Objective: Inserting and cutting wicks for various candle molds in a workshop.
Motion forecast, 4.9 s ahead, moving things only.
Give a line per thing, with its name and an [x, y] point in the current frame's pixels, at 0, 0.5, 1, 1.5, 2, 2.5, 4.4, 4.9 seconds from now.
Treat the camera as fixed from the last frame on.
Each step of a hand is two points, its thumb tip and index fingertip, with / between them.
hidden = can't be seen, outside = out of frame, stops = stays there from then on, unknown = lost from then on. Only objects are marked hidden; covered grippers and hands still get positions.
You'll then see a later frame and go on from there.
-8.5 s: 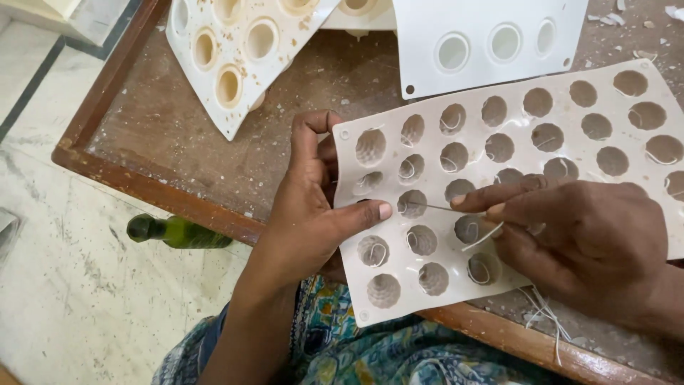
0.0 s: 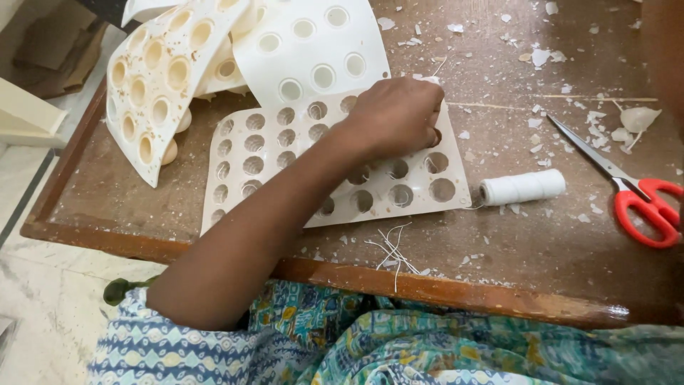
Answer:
beige silicone mold with many small cavities: [333, 160] [333, 160] [333, 160] [322, 151] [356, 144] [334, 159] outside outside
left hand: [424, 129]/[421, 120] [397, 97]/[395, 101] [204, 151]/[190, 155] [191, 166]/[186, 152] [145, 197]/[130, 203] [180, 196]/[172, 204] [202, 87]/[189, 78] [363, 11]/outside

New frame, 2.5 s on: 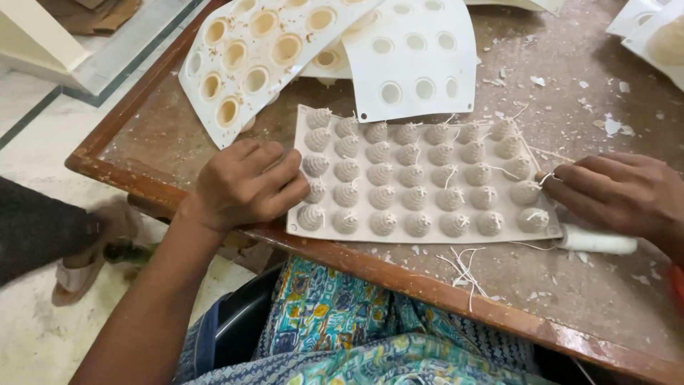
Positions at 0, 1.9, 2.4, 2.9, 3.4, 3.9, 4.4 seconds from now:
beige silicone mold with many small cavities: [417, 180] [583, 50] [662, 67] outside hidden hidden hidden
stained white 15-cavity silicone mold: [267, 48] [267, 48] [267, 48] [267, 48] [274, 41] [281, 125] [336, 178]
long metal needle: hidden hidden hidden hidden [597, 185] [637, 156] [571, 184]
short white wick: hidden hidden hidden hidden [610, 111] [650, 74] [602, 129]
left hand: [297, 173]/[288, 178] [402, 80]/[396, 68] [511, 57]/[509, 45] unknown

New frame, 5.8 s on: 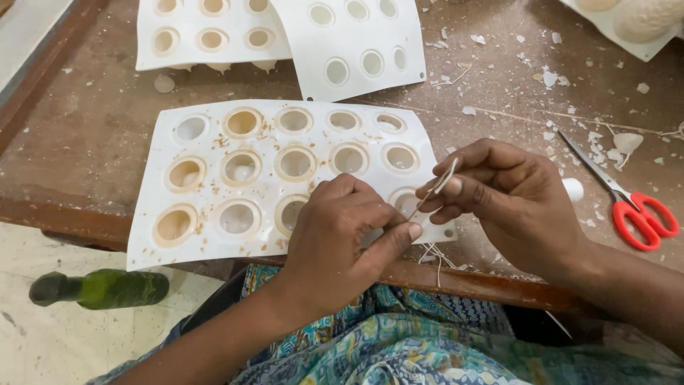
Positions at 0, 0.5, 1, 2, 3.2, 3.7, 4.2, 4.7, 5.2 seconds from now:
long metal needle: [420, 205] [421, 201] [421, 201] [418, 203] [432, 205] [414, 200] [423, 188] [418, 205] [413, 221]
short white wick: [447, 174] [444, 170] [443, 171] [451, 176] [477, 194] [448, 189] [439, 156] [428, 180] [416, 208]
left hand: [417, 237]/[402, 234] [411, 232]/[398, 233] [410, 235]/[398, 235] [408, 234]/[396, 236] [393, 255]/[389, 235] [395, 244]/[390, 224] [408, 222]/[400, 216] [409, 178]/[397, 163] [398, 163]/[385, 151]
right hand: [456, 190]/[444, 173] [462, 175]/[445, 163] [460, 178]/[445, 175] [461, 192]/[458, 194] [485, 191]/[488, 181] [447, 203]/[450, 183] [439, 171]/[438, 167] [440, 151]/[433, 148] [463, 139]/[449, 127]

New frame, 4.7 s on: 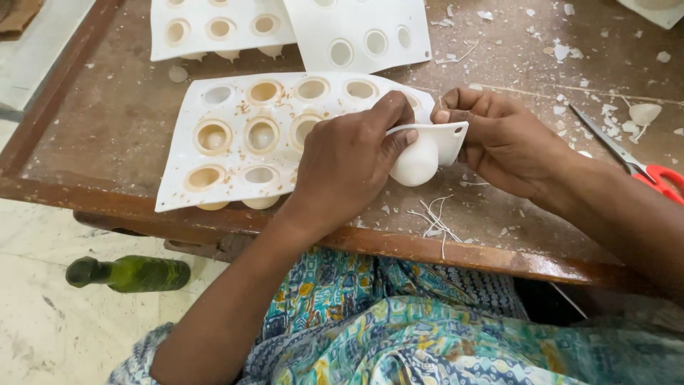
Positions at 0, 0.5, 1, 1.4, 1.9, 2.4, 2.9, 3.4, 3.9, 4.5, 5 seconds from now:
long metal needle: [425, 161] [420, 178] hidden hidden hidden hidden hidden hidden hidden hidden hidden
short white wick: [432, 131] [419, 156] [405, 184] [405, 184] hidden hidden hidden hidden hidden hidden hidden
left hand: [414, 132]/[402, 119] [404, 119]/[391, 110] [390, 115]/[378, 110] [395, 125]/[383, 117] [391, 213]/[391, 201] [386, 215]/[381, 208] [385, 206]/[386, 203] [387, 203]/[384, 204] [387, 207]/[381, 207] [387, 207]/[385, 204] [389, 204]/[385, 201]
right hand: [447, 112]/[441, 110] [468, 91]/[454, 82] [447, 267]/[462, 256] [558, 109]/[556, 101] [441, 176]/[435, 159] [407, 177]/[412, 169] [417, 175]/[419, 166] [420, 175]/[418, 164] [404, 168]/[419, 158] [428, 179]/[406, 167] [447, 156]/[419, 141]

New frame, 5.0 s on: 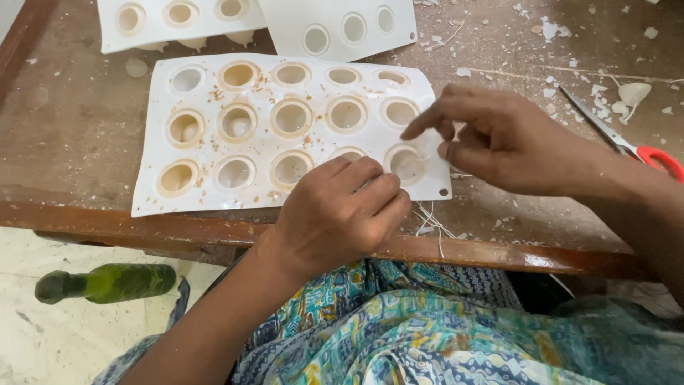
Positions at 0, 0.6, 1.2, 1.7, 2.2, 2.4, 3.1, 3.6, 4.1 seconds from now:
long metal needle: hidden hidden [431, 108] [427, 161] [382, 128] [384, 122] [378, 115] [360, 137] [370, 127]
left hand: [390, 206]/[386, 204] [386, 195]/[387, 188] [393, 196]/[386, 187] [435, 194]/[418, 157] [367, 150]/[369, 153] [369, 150]/[371, 152] [363, 151]/[368, 150] [355, 165]/[365, 149] [360, 160]/[379, 134]
right hand: [447, 151]/[417, 136] [418, 154]/[422, 143] [450, 123]/[421, 126] [462, 153]/[442, 154] [435, 166]/[431, 154] [413, 157]/[418, 147] [488, 117]/[467, 116] [473, 237]/[453, 225] [432, 231]/[427, 210]

